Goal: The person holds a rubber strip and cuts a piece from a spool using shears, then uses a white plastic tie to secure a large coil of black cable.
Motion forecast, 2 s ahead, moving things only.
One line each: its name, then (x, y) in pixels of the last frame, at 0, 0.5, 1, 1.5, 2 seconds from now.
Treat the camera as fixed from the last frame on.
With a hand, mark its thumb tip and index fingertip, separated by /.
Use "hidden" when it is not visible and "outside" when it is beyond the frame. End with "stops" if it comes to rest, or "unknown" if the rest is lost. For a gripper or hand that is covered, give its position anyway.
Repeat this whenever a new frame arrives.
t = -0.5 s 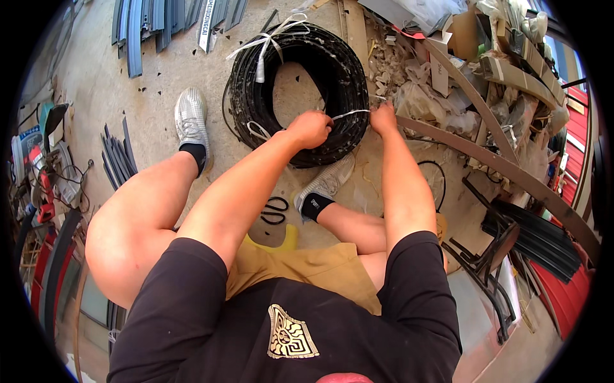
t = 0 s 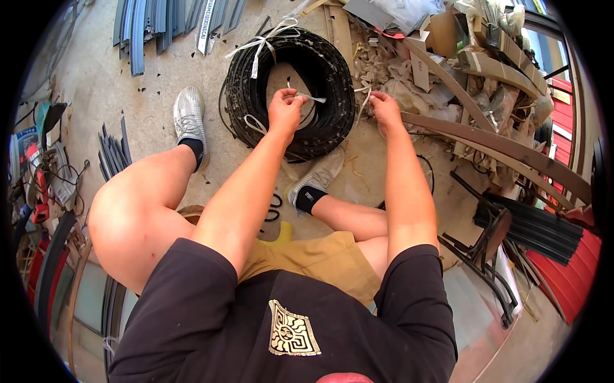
white plastic tie: (309, 97) (298, 72) (297, 57) (294, 66) (320, 87)
left hand: (303, 95)/(297, 90) (301, 75)/(296, 72) (288, 67)/(290, 66) (290, 78)/(291, 78) (314, 103)/(313, 103)
right hand: (368, 93)/(368, 91) (360, 109)/(368, 103) (362, 109)/(359, 117) (385, 104)/(382, 102) (361, 128)/(359, 123)

